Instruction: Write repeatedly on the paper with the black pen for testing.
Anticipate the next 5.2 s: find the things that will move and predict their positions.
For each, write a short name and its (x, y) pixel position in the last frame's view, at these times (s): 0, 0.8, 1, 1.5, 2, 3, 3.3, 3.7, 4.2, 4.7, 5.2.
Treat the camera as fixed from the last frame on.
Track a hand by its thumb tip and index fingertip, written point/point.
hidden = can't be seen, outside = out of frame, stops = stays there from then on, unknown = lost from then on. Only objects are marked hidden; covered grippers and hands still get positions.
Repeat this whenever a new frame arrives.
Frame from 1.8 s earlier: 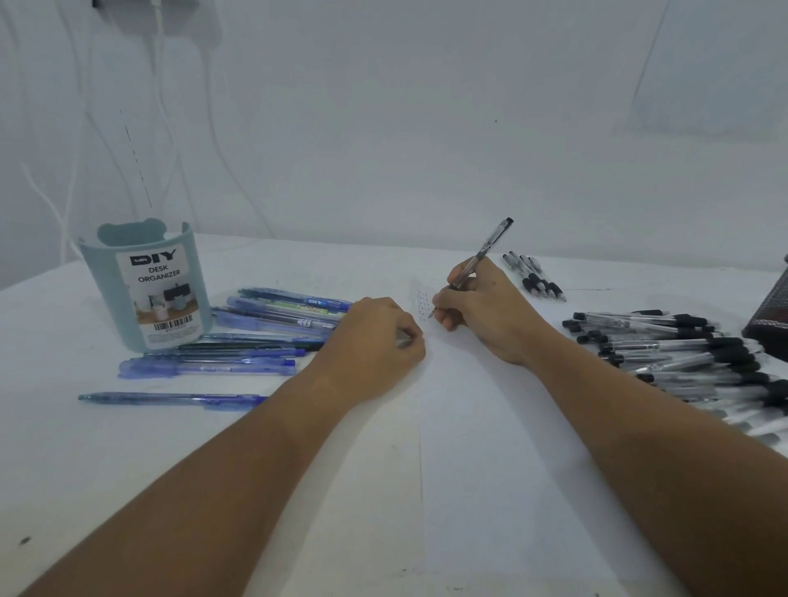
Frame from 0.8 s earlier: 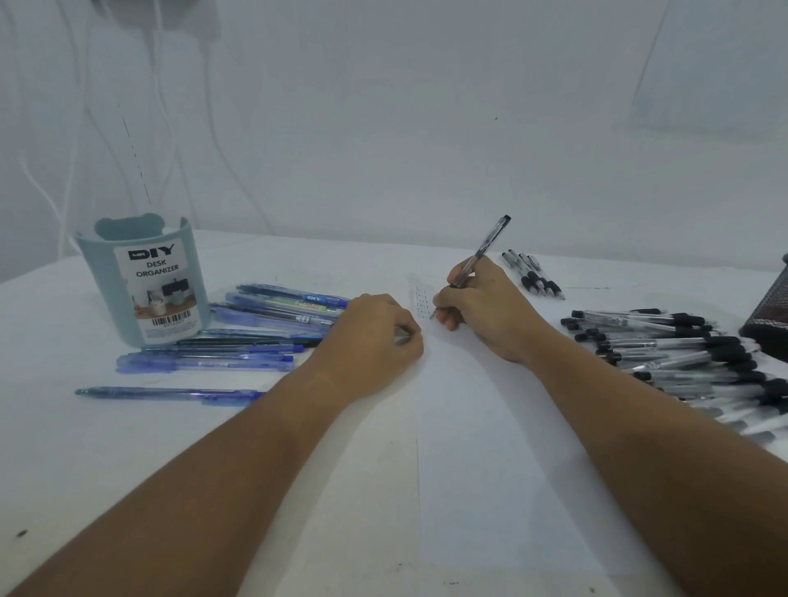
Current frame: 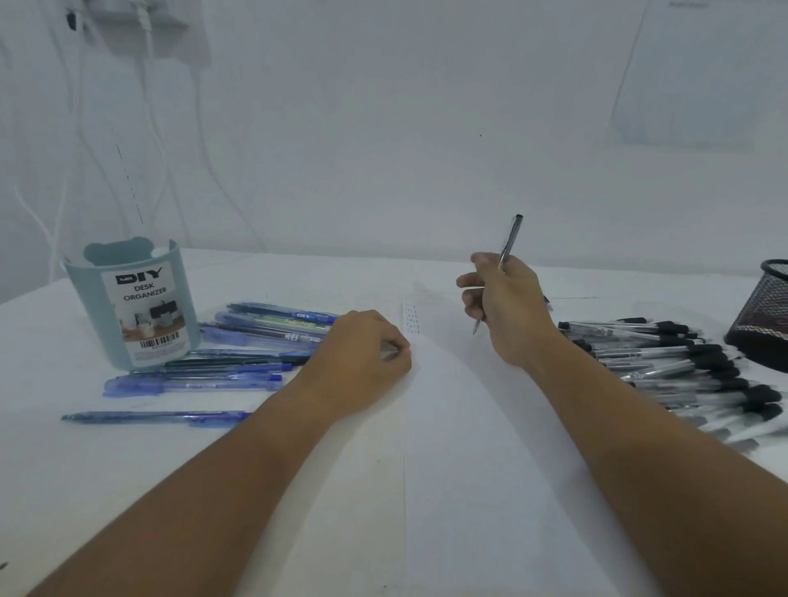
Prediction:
black retractable pen: (499, 271) (537, 231) (559, 249) (541, 288) (547, 287) (539, 287) stops
black retractable pen: hidden hidden hidden hidden hidden (611, 326) (611, 326) (612, 325) (605, 325) (533, 250) (518, 294)
right hand: (484, 256)/(471, 263) (536, 235)/(526, 233) (568, 252)/(573, 250) (557, 285)/(560, 282) (587, 292)/(565, 298) (594, 298)/(569, 305) (602, 310)/(570, 326) (605, 313)/(578, 322) (600, 310)/(573, 320) (543, 238)/(524, 196) (507, 277)/(505, 238)

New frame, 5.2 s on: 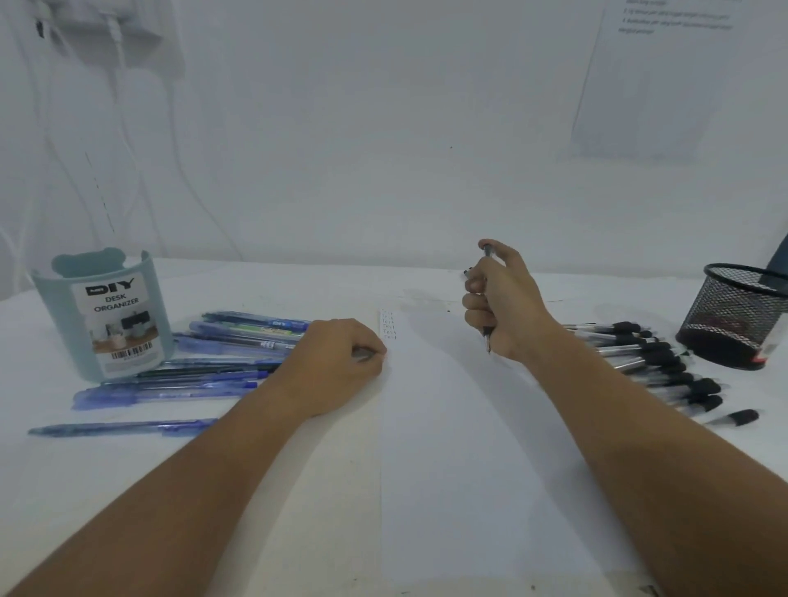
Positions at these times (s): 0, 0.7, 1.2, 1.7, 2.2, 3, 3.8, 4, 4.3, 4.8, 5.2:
black retractable pen: (488, 299) (437, 284) (427, 290) (425, 292) (431, 291) (440, 291) (446, 287) (461, 280) (469, 291) (471, 288) (525, 256)
right hand: (477, 283)/(474, 245) (403, 306)/(420, 297) (396, 325)/(408, 307) (396, 327)/(407, 310) (401, 324)/(414, 305) (407, 325)/(421, 304) (412, 311)/(426, 297) (452, 264)/(437, 291) (459, 266)/(445, 277) (460, 269)/(448, 275) (531, 262)/(533, 263)

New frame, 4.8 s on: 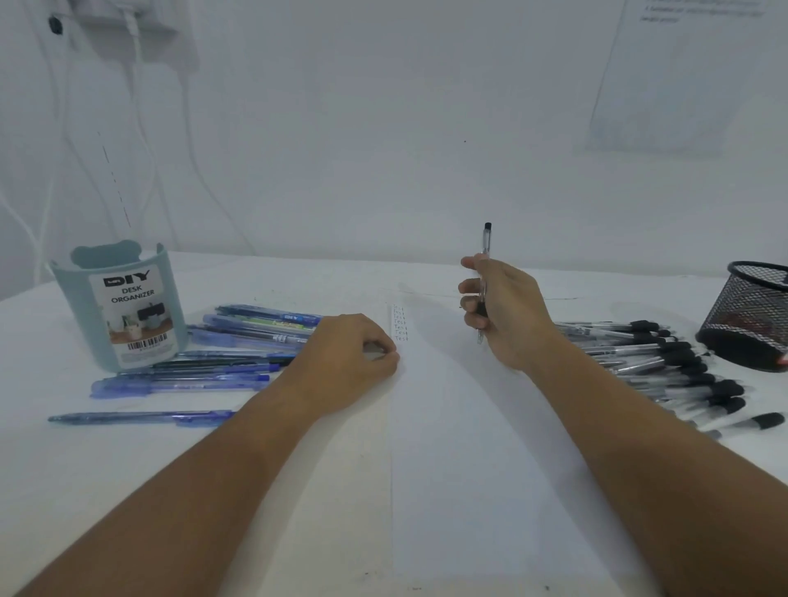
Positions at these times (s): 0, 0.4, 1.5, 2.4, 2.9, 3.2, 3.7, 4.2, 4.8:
black retractable pen: (484, 284) (540, 253) (529, 290) stops
black retractable pen: hidden hidden hidden (589, 327) (591, 327) (595, 330) (591, 325) (493, 272) (491, 305)
right hand: (473, 265)/(460, 271) (545, 259)/(547, 260) (544, 281)/(540, 285) (561, 314)/(536, 327) (575, 304)/(544, 326) (578, 315)/(551, 328) (578, 308)/(556, 320) (477, 250)/(468, 223) (477, 284)/(475, 249)

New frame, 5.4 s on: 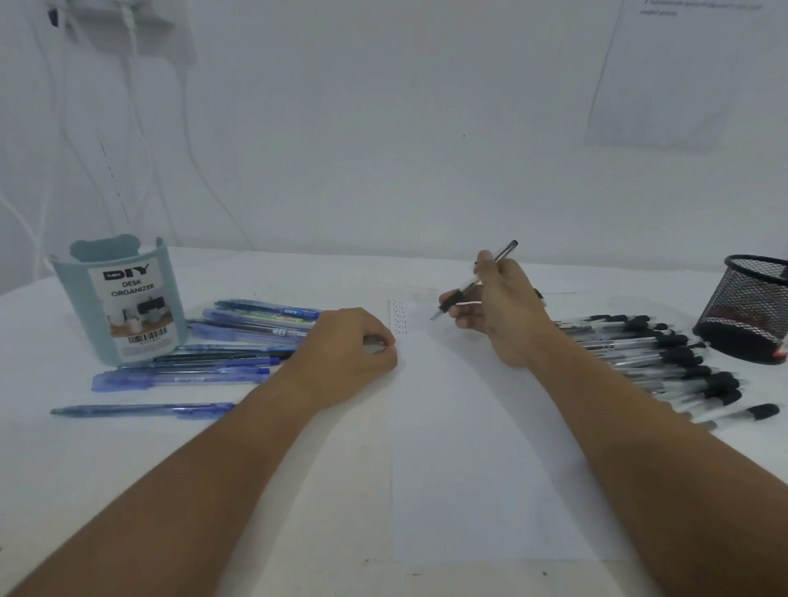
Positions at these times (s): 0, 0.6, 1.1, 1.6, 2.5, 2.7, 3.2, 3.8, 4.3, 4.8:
black retractable pen: (475, 281) (440, 283) (439, 283) (440, 283) (451, 284) (449, 283) (445, 284) (481, 279) (493, 259) (542, 266)
right hand: (480, 256)/(475, 275) (408, 315)/(423, 297) (408, 317)/(423, 302) (410, 317)/(426, 302) (418, 319)/(433, 299) (417, 318)/(431, 299) (415, 320)/(428, 302) (466, 267)/(452, 276) (482, 253)/(474, 255) (540, 259)/(554, 264)

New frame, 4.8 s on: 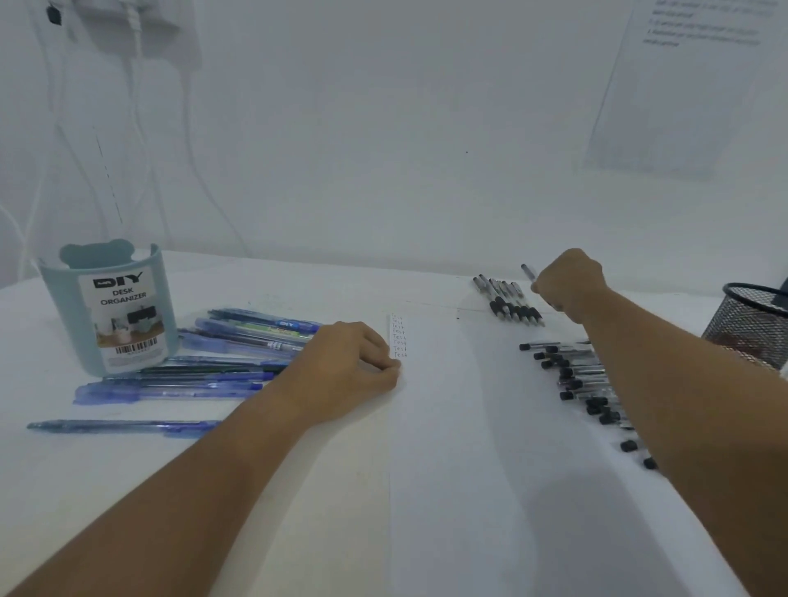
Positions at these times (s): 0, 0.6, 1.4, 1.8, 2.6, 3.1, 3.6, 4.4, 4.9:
black retractable pen: (542, 286) (539, 305) hidden hidden hidden hidden (539, 310) stops
black retractable pen: (569, 346) (569, 346) (569, 346) (571, 339) (489, 306) (483, 309) (450, 304) (441, 310) (443, 314)
right hand: (539, 279)/(554, 285) (557, 308)/(551, 302) (556, 313)/(527, 337) (549, 324)/(526, 333) (479, 286)/(478, 236) (476, 282)/(487, 260) (423, 312)/(433, 306) (410, 339)/(428, 321) (411, 339)/(429, 320)

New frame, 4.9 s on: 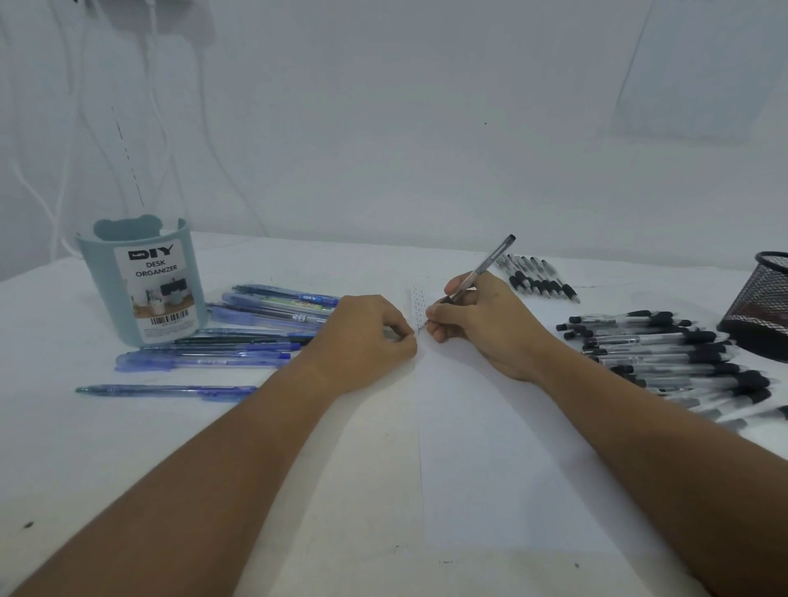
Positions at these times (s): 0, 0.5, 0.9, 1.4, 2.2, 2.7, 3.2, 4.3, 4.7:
black retractable pen: (467, 283) (465, 278) (469, 277) (474, 278) (497, 268) (520, 275) (557, 213) (560, 280) (567, 276)
right hand: (432, 311)/(450, 292) (434, 312)/(448, 294) (437, 313)/(452, 292) (441, 312)/(457, 292) (466, 264)/(474, 278) (514, 247)/(494, 261) (545, 227)/(541, 225) (574, 274)/(555, 285) (598, 299)/(566, 308)

